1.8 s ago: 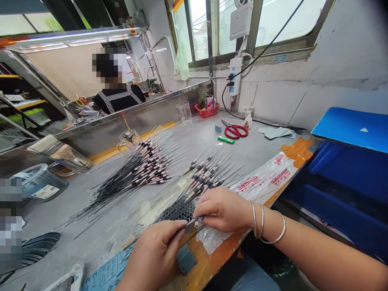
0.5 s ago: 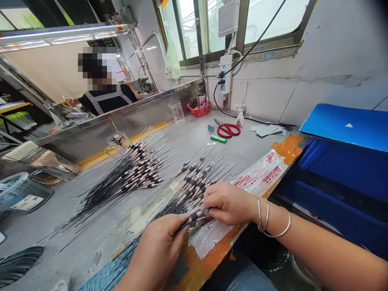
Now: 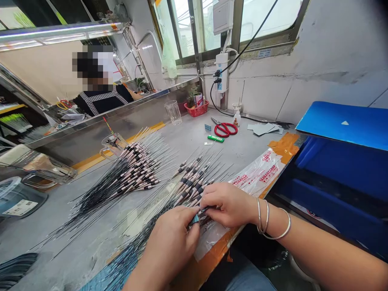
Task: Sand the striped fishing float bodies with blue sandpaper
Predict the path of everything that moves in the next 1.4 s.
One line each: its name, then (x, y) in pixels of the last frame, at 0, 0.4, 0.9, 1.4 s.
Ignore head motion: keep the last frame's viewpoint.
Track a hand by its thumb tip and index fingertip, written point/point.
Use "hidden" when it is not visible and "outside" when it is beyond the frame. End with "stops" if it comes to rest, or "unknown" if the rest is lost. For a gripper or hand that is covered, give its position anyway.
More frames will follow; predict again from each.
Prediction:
pink and black striped fishing float: (199, 214) (201, 214) (191, 219) (197, 215)
small folded blue-grey sandpaper piece: (195, 219) (197, 217) (179, 230) (183, 224)
left hand: (192, 222)/(204, 215) (197, 218)/(202, 228) (180, 233)/(194, 221) (189, 226)/(203, 213)

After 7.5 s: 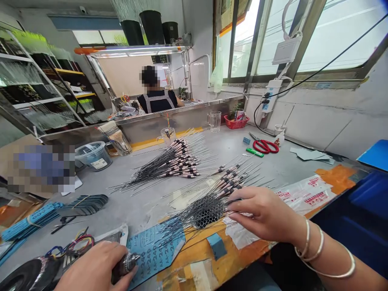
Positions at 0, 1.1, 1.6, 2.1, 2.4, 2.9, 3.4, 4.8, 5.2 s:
pink and black striped fishing float: hidden hidden hidden (263, 211) (236, 204) (235, 207) (237, 210) stops
small folded blue-grey sandpaper piece: (233, 201) (227, 201) (228, 202) (230, 223) (251, 187) (245, 197) (244, 200) stops
small folded blue-grey sandpaper piece: hidden hidden hidden (180, 204) (218, 198) (225, 203) (227, 203) stops
right hand: (232, 212)/(228, 213) (227, 210)/(225, 212) (229, 219)/(223, 214) (237, 233)/(233, 235) (257, 196)/(249, 197) (252, 206)/(251, 208) (251, 206)/(249, 211) (251, 208)/(254, 214) (252, 209)/(255, 214)

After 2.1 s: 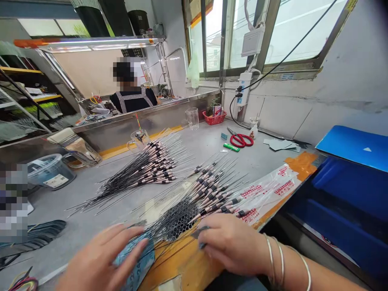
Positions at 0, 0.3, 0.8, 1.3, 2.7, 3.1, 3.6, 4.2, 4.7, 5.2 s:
pink and black striped fishing float: (233, 215) (207, 211) (207, 214) (208, 217) stops
small folded blue-grey sandpaper piece: (199, 234) (221, 191) (217, 200) (216, 204) (216, 206) (216, 205) (217, 205) (219, 204) (218, 205) (220, 201)
small folded blue-grey sandpaper piece: (138, 226) (189, 206) (195, 211) (197, 212) (199, 212) (199, 211) (199, 212) (198, 212) (197, 212) (194, 214)
left hand: (156, 244)/(156, 229) (194, 222)/(196, 209) (200, 222)/(205, 219) (201, 223)/(208, 214) (203, 223)/(209, 212) (203, 222)/(210, 213) (203, 223)/(210, 213) (202, 224)/(209, 214) (201, 222)/(208, 215) (201, 225)/(205, 216)
right hand: (206, 244)/(203, 246) (226, 200)/(219, 201) (223, 210)/(223, 212) (222, 211)/(221, 216) (222, 212)/(225, 218) (223, 213)/(226, 219) (222, 213)/(223, 218) (224, 210)/(223, 216) (224, 211)/(221, 216) (226, 209)/(222, 212)

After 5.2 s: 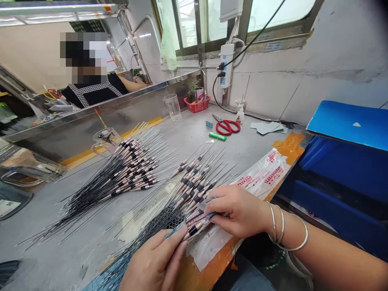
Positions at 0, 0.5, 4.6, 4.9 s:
pink and black striped fishing float: (193, 230) (194, 229) (217, 235) (217, 233)
small folded blue-grey sandpaper piece: (207, 207) (208, 206) outside outside
small folded blue-grey sandpaper piece: (176, 231) (176, 230) outside outside
left hand: (184, 244)/(191, 229) (185, 244)/(190, 229) outside outside
right hand: (214, 216)/(211, 219) (215, 214)/(211, 217) outside outside

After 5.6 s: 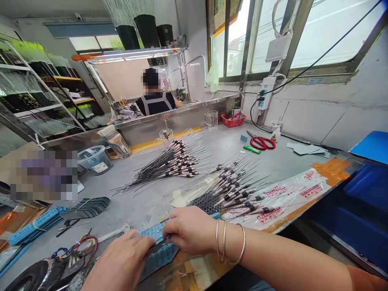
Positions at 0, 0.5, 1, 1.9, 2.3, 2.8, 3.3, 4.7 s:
pink and black striped fishing float: (255, 208) (258, 207) (259, 208) hidden hidden hidden hidden (230, 208)
small folded blue-grey sandpaper piece: (167, 238) (198, 220) (200, 219) (213, 212) (214, 211) (220, 210) (224, 211) (239, 207)
small folded blue-grey sandpaper piece: (154, 247) (171, 238) (182, 232) (195, 222) (196, 221) (205, 217) (211, 215) (221, 211)
left hand: (146, 252)/(157, 252) (165, 239)/(171, 242) (177, 232)/(183, 231) (190, 224)/(195, 224) (195, 221)/(201, 222) (201, 217)/(206, 218) (207, 214)/(213, 215) (221, 212)/(228, 210)
right hand: (169, 239)/(166, 240) (201, 221)/(197, 221) (204, 218)/(200, 219) (217, 212)/(212, 214) (216, 213)/(215, 215) (225, 211)/(218, 212) (228, 212)/(222, 211) (243, 209)/(235, 208)

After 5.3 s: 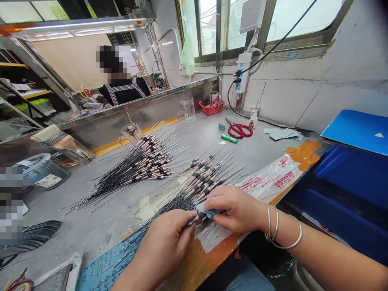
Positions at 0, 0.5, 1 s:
pink and black striped fishing float: (202, 216) (203, 215) (208, 211)
small folded blue-grey sandpaper piece: (192, 221) (195, 219) (202, 216)
left hand: (190, 223)/(199, 215) (194, 223)/(203, 223) (203, 218)/(211, 219)
right hand: (216, 214)/(208, 216) (218, 210)/(213, 214) (221, 209)/(217, 214)

